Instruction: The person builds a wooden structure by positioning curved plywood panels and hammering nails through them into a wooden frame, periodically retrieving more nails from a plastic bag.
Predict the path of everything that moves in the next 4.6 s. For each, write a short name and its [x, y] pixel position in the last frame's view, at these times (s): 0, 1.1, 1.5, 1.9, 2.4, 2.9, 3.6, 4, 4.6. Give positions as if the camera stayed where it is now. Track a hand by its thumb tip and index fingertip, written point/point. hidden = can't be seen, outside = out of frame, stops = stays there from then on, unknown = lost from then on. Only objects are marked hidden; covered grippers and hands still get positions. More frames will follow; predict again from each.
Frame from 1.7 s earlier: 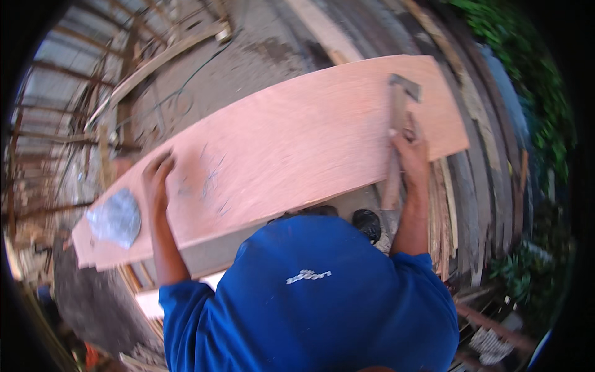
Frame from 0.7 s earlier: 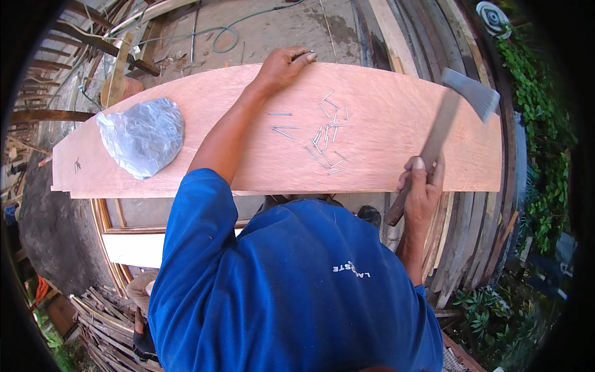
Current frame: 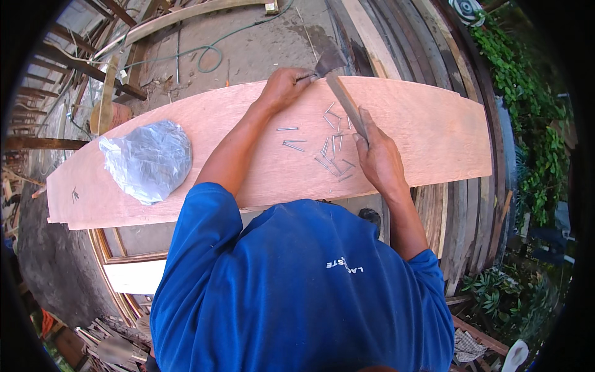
hatchet with wooden handle: [344, 100] [355, 90] [345, 95] [342, 93] [405, 126] [373, 124] [361, 102] [380, 83] [454, 55]
curved plywood panel: [288, 144] [270, 147] [267, 141] [270, 144] [258, 152] stops
left hand: [313, 79]/[312, 74] [285, 81]/[277, 83] [287, 81]/[279, 85] [288, 82]/[280, 84] [341, 150]/[355, 113] [318, 148]/[327, 128] [334, 149]/[322, 113] [351, 127]/[347, 95] [314, 129]/[306, 119]
right hand: [363, 136]/[369, 105] [369, 131]/[376, 105] [373, 137]/[372, 110] [370, 130]/[373, 105] [400, 161]/[409, 143] [377, 159]/[387, 137] [382, 118]/[387, 94] [391, 112]/[394, 88] [411, 101]/[425, 74]

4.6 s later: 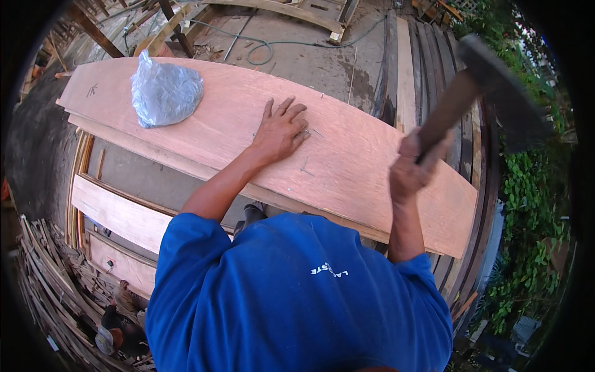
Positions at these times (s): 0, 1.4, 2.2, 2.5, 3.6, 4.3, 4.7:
hatchet with wooden handle: [451, 107] [378, 107] [431, 79] [375, 91] [336, 130] [303, 131] [279, 134]
small bunch of steel nails: hidden [306, 134] [294, 121] [282, 114] [246, 134] [235, 119] [223, 116]
left hand: [305, 136]/[303, 126] [307, 139]/[306, 132] [299, 125]/[296, 120] [278, 113]/[283, 108] [242, 139]/[242, 134] [228, 128]/[237, 123] [214, 126]/[221, 121]
right hand: [396, 136]/[417, 116] [387, 134]/[396, 115] [401, 116]/[418, 91] [380, 131]/[384, 107] [351, 162]/[353, 138] [284, 161]/[309, 148] [258, 160]/[278, 146]

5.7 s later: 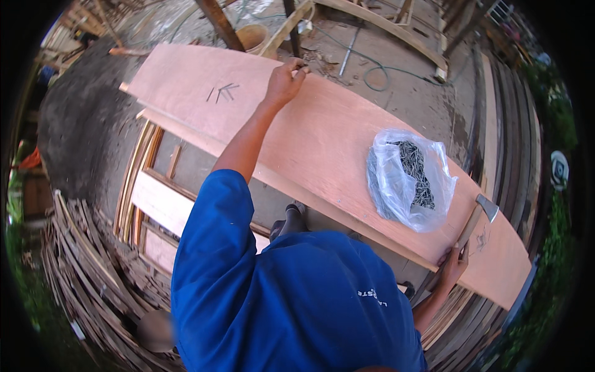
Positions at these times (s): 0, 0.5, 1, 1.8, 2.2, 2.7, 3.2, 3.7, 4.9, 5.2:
hatchet with wooden handle: [468, 232] [467, 242] [468, 246] [431, 158] [340, 80] [336, 100] [342, 58] [329, 84] [332, 91] [345, 114]
curved plywood panel: [344, 149] [340, 153] [336, 150] [334, 148] [326, 144] [323, 145] [325, 144] [321, 140] [324, 144] [326, 144]
small bunch of steel nails: [301, 69] [312, 68] [319, 69] [312, 76] [313, 76] [314, 79] [314, 78] hidden hidden hidden
left hand: [307, 70]/[304, 66] [312, 70]/[310, 65] [316, 74]/[313, 73] [317, 78]/[315, 75] [317, 77]/[315, 74] [317, 80]/[317, 76] [317, 79]/[315, 75] [301, 71]/[304, 62] [315, 78]/[321, 71] [318, 84]/[325, 77]
right hand: [458, 243]/[463, 236] [458, 247]/[464, 246] [461, 245]/[470, 245] [407, 195]/[430, 173] [345, 122]/[352, 89] [344, 136]/[348, 111] [348, 103]/[356, 68] [345, 115]/[353, 83] [337, 132]/[348, 107] [350, 137]/[345, 120]

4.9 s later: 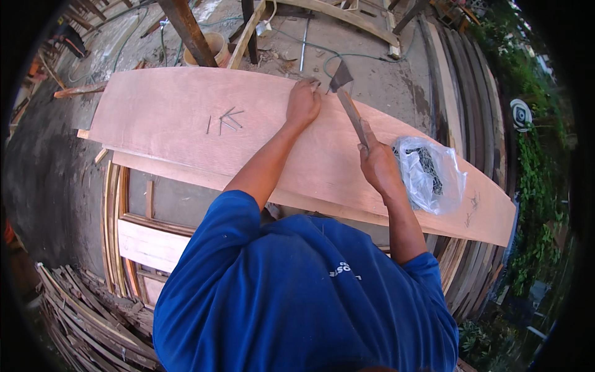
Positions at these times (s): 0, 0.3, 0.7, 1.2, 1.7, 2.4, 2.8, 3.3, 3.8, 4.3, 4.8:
hatchet with wooden handle: [351, 110] [378, 137] [374, 154] [365, 160] [358, 162] [374, 175] [375, 173] [379, 182] [392, 189] [317, 85] [315, 85]
curved plywood panel: [325, 153] [329, 153] [330, 151] [321, 153] [275, 137] [213, 125] [212, 122] [200, 121] [213, 125] [245, 145] [241, 141]
left hand: [316, 92]/[319, 83] [321, 99]/[325, 90] [320, 100]/[324, 94] [317, 101]/[318, 92] [192, 62]/[185, 68] [126, 74]/[125, 82] [123, 80]/[121, 87] [116, 85]/[114, 94] [111, 92]/[114, 96] [103, 90]/[107, 96] [101, 92]/[105, 98]
right hand: [364, 151]/[368, 124] [390, 160]/[375, 141] [388, 185]/[367, 155] [365, 183]/[370, 155] [347, 176]/[364, 157] [359, 182]/[377, 179] [358, 184]/[376, 185] [360, 192]/[377, 201] [374, 203]/[384, 210] [307, 103]/[320, 98] [305, 102]/[317, 99]

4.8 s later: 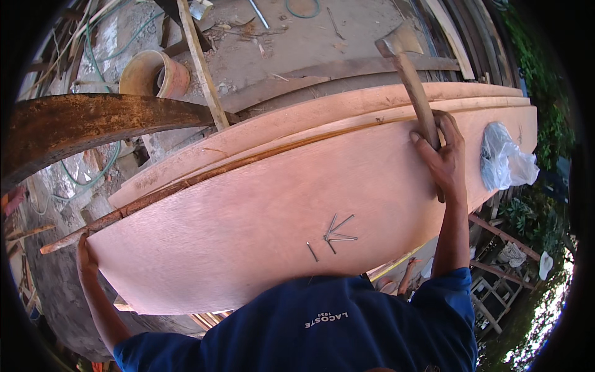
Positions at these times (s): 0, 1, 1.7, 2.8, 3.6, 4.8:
hatchet with wooden handle: [416, 98] [473, 132] [467, 129] [474, 133] [453, 193] [440, 225]
curved plywood panel: [339, 200] [380, 203] [373, 199] [372, 204] [373, 198] [200, 363]
left hand: [84, 233]/[91, 228] [84, 237]/[93, 234] [80, 246]/[88, 242] [83, 249]/[91, 247] [95, 236]/[101, 227] [93, 213]/[98, 215]
right hand: [418, 134]/[428, 123] [452, 156]/[460, 137] [447, 152]/[453, 139] [452, 156]/[456, 139] [429, 215]/[443, 209] [502, 241]/[541, 240]

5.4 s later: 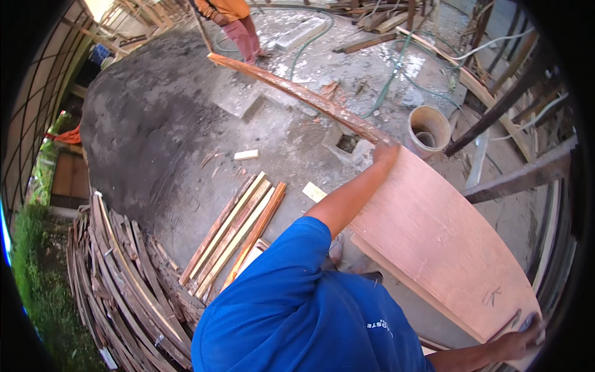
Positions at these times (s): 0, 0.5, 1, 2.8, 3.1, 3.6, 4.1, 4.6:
curved plywood panel: [451, 242] [462, 249] [468, 236] [467, 222] [466, 223] [459, 222] [468, 242] [473, 263]
long brown wooden strip: [321, 105] [328, 117] [358, 117] [383, 145] [378, 141] [338, 128] [357, 128] [357, 128]
left hand: [395, 145]/[389, 144] [337, 111]/[346, 118] [339, 116]/[335, 127] [327, 117]/[328, 126] [327, 116]/[328, 125] [326, 110]/[328, 124] [374, 171]/[364, 162] [383, 161]/[356, 150]
right hand: [536, 299]/[535, 294] [410, 177]/[420, 165] [377, 156]/[389, 154] [371, 154]/[384, 152] [371, 154]/[383, 151] [369, 151]/[385, 138] [382, 139]/[395, 133] [501, 315]/[503, 326]

